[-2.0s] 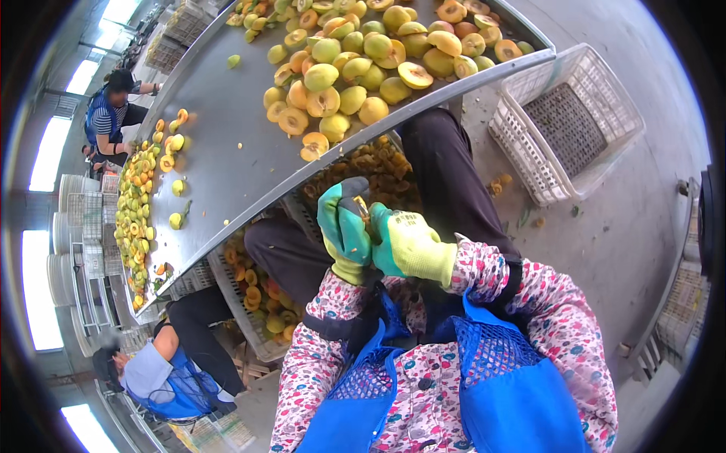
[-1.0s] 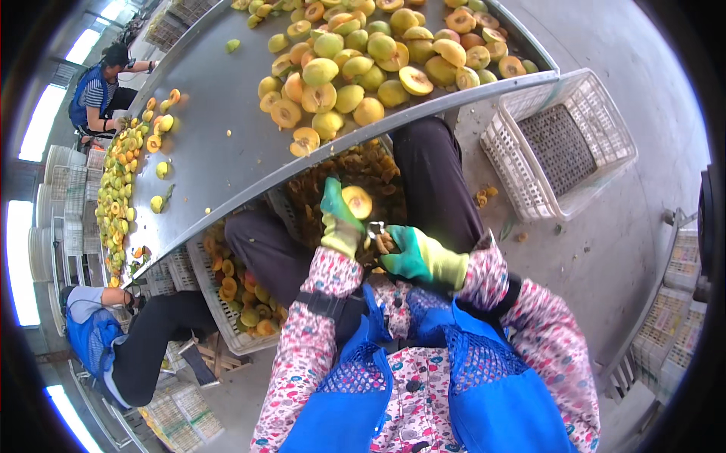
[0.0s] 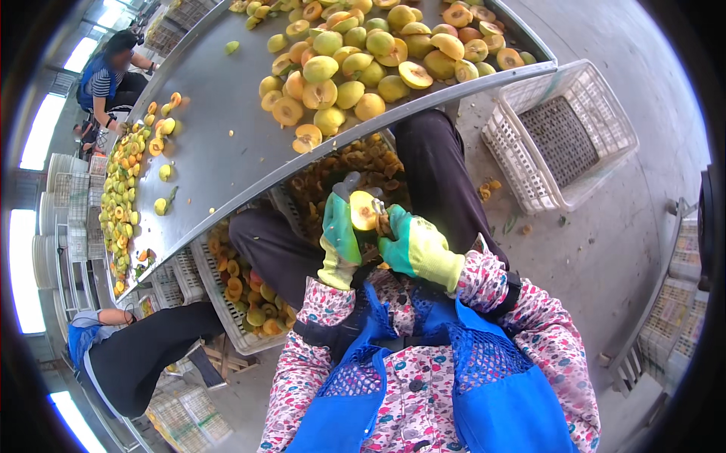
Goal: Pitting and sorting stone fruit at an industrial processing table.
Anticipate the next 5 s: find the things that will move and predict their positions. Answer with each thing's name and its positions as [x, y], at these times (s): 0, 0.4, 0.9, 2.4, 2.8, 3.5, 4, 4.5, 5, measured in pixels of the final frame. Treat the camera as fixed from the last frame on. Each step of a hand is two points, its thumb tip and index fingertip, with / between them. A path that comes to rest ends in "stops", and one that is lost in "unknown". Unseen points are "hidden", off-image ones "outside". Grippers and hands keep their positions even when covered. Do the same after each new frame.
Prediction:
metal pitting tool with wooden handle: [383, 220] [372, 226] hidden hidden [397, 231] [323, 211] [350, 208] [372, 214] [337, 177]
yellow peach half: [363, 211] [362, 217] [371, 206] hidden [391, 216] [284, 231] [233, 249] hidden hidden
yellow-orange peach half: [307, 138] [307, 138] [307, 138] [307, 138] [307, 138] [307, 138] [307, 138] [309, 157] [312, 178]
left hand: [364, 205]/[365, 183] [369, 211]/[346, 190] [367, 181]/[375, 184] [427, 199]/[429, 202] [384, 187]/[402, 191] [261, 221]/[268, 199] [217, 251]/[214, 232] [325, 144]/[307, 137] [301, 169]/[297, 148]
right hand: [386, 242]/[391, 230] [375, 247]/[380, 228] [387, 239]/[395, 230] [364, 230]/[370, 210] [394, 265]/[397, 263] [324, 235]/[327, 226] [353, 230]/[355, 228] [368, 233]/[370, 229] [337, 196]/[346, 179]

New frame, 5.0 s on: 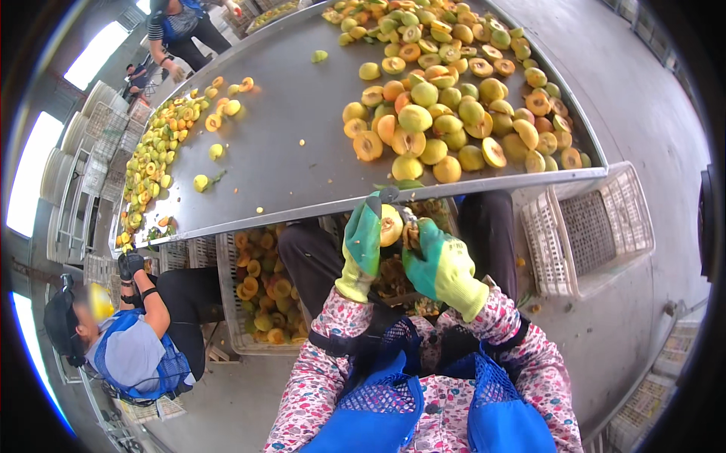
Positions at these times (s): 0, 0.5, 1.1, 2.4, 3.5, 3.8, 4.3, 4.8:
metal pitting tool with wooden handle: [412, 232] [410, 260] [419, 265] [428, 291] [423, 275] [414, 279] [414, 264] [417, 252]
yellow-orange peach half: [388, 225] [402, 251] [403, 252] [421, 287] [412, 253] [410, 253] hidden hidden
left hand: [383, 216]/[381, 193] [389, 231]/[409, 229] [392, 240]/[406, 226] [435, 273]/[432, 270] [398, 234]/[411, 228] [380, 233]/[392, 232] [251, 257]/[237, 252] [419, 180]/[396, 166]
right hand: [407, 250]/[419, 237] [413, 290]/[421, 271] [413, 284]/[421, 273] [427, 314]/[430, 314] [419, 291]/[415, 290] [406, 295]/[402, 290] [410, 272]/[407, 270] [417, 263]/[418, 260]

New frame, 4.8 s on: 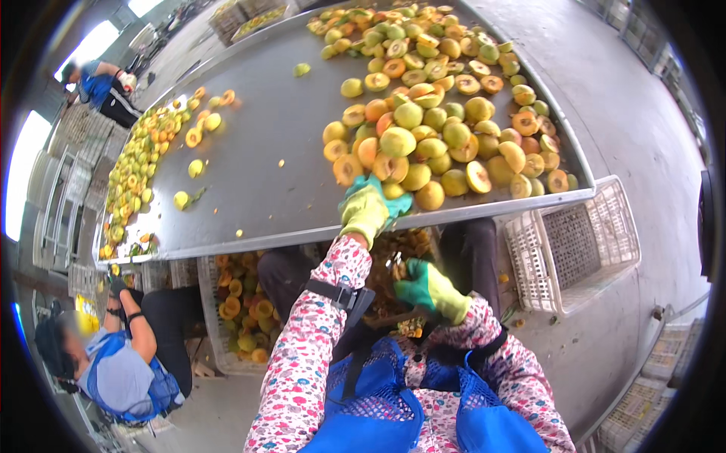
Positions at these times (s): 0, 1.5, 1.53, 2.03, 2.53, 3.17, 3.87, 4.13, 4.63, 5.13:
metal pitting tool with wooden handle: [399, 272] [401, 273] [400, 275] [401, 280] [408, 284] [420, 294] [401, 287] [424, 296] [413, 263] [406, 294]
yellow-green peach half: [391, 190] [411, 267] [412, 268] [407, 269] [416, 286] [409, 278] hidden hidden hidden hidden
yellow peach half with pit: [390, 166] [390, 166] [390, 166] [390, 166] [390, 166] [390, 166] [390, 166] [392, 193] [395, 258] [407, 293]
left hand: [402, 198]/[378, 183] [396, 251]/[406, 236] [401, 251]/[406, 237] [392, 237]/[411, 241] [416, 262]/[427, 264] [396, 252]/[402, 243] [335, 183]/[320, 171] [393, 192]/[379, 182] [372, 243]/[386, 234] [389, 268]/[400, 251]
right hand: [399, 283]/[400, 279] [410, 299]/[414, 277] [411, 300]/[414, 279] [403, 300]/[410, 285] [415, 313]/[415, 303] [414, 317]/[408, 323] [396, 297]/[393, 305] [414, 303]/[413, 305] [405, 281]/[414, 271] [401, 314]/[409, 300]

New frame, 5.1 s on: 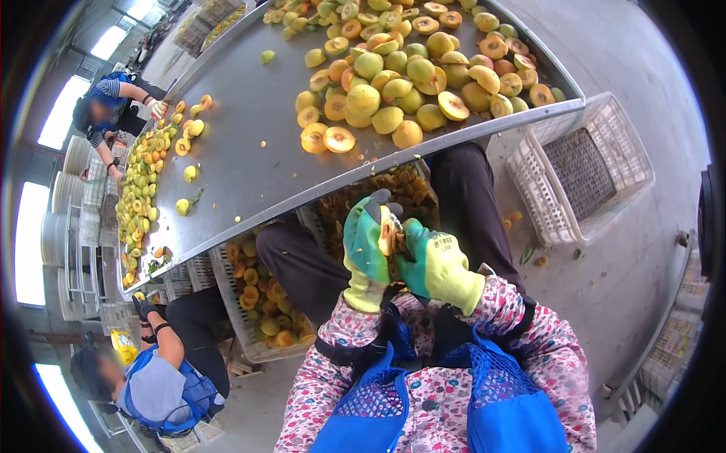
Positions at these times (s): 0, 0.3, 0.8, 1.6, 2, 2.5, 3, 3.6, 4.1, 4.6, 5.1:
metal pitting tool with wooden handle: [399, 239] [406, 243] [416, 250] [404, 275] [404, 278] [399, 281] [401, 274] [379, 254] [412, 242] [393, 204] [392, 218]
yellow peach half with pit: [387, 230] [397, 229] [410, 245] [398, 267] [394, 272] [394, 266] [392, 261] hidden hidden hidden hidden
orange peach half: [338, 139] [338, 139] [338, 139] [338, 139] [338, 139] [338, 139] [338, 139] [338, 139] [343, 148] [373, 192] [390, 207]
left hand: [370, 213]/[382, 194] [384, 215]/[387, 201] [414, 229]/[416, 221] [402, 253]/[410, 247] [403, 263]/[409, 251] [388, 250]/[400, 242] [394, 243]/[404, 234] [239, 289]/[229, 283] [354, 150]/[332, 136] [359, 182]/[374, 168] [378, 200]/[381, 177]
right hand: [398, 261]/[404, 244] [404, 260]/[409, 242] [424, 266]/[416, 246] [413, 288]/[418, 281] [413, 295]/[414, 292] [407, 296]/[408, 291] [405, 298]/[404, 302] [378, 265]/[373, 270] [404, 254]/[404, 260] [392, 228]/[397, 202] [401, 247]/[409, 225]

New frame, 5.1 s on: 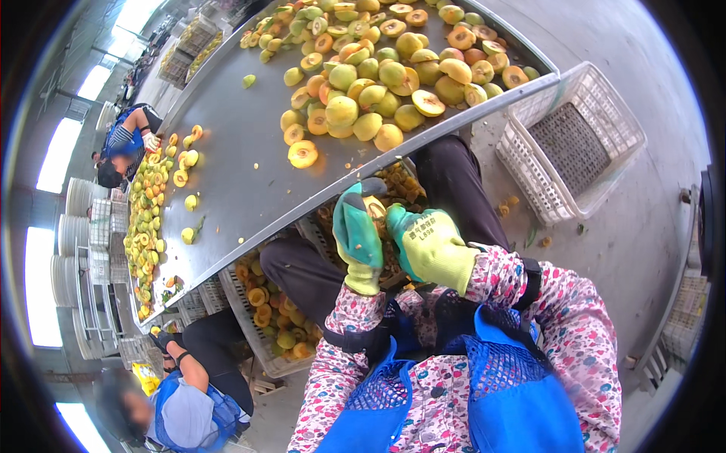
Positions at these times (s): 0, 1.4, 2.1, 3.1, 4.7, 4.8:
metal pitting tool with wooden handle: [383, 220] [377, 254] [392, 212] [381, 217] [381, 259] [367, 248]
orange peach half: [373, 210] [374, 241] hidden hidden hidden hidden
orange-fleshed peach half with pit: [302, 154] [302, 154] [302, 154] [361, 208] [368, 242] [320, 252]
left hand: [363, 204]/[365, 182] [369, 217]/[387, 219] [271, 191]/[260, 184] [346, 200]/[350, 179] [352, 229]/[360, 221] [304, 248]/[301, 236]
right hand: [396, 247]/[400, 225] [381, 281]/[390, 287] [378, 193]/[371, 196] [381, 243]/[386, 219] [389, 273]/[392, 284] [371, 266]/[374, 273]

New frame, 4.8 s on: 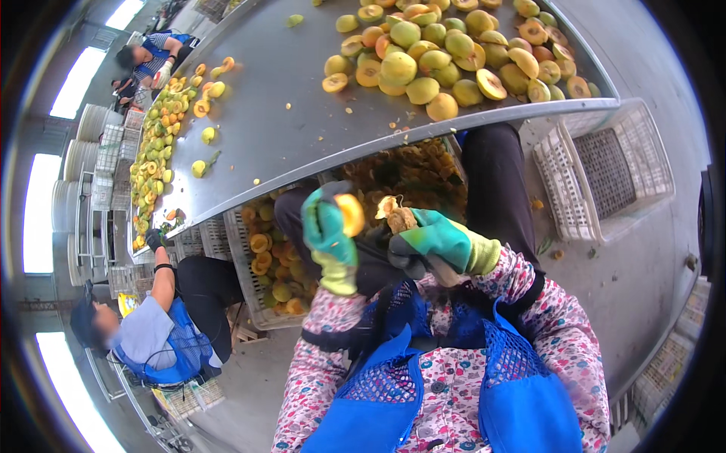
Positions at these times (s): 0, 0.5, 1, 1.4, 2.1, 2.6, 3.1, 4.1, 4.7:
metal pitting tool with wooden handle: [400, 221] [427, 201] [447, 189] [394, 202] [403, 216] [408, 225] [399, 222] [408, 243] [439, 212]
small yellow-orange peach half: [335, 83] [335, 83] [333, 136] [364, 191] [402, 206] [403, 214] [398, 217] [357, 221] hidden
left hand: [332, 207]/[330, 192] [300, 122]/[286, 114] [321, 131]/[330, 126] [353, 182]/[364, 166] [389, 194]/[400, 183] [393, 201]/[406, 191] [388, 203]/[401, 195] [340, 201]/[355, 188] [390, 130]/[398, 105]
right hand: [401, 241]/[402, 249] [424, 175]/[412, 179] [439, 165]/[431, 169] [395, 220]/[405, 207] [417, 248]/[420, 233] [418, 249]/[415, 241] [409, 253]/[411, 235] [411, 264]/[410, 270] [431, 235]/[435, 237]

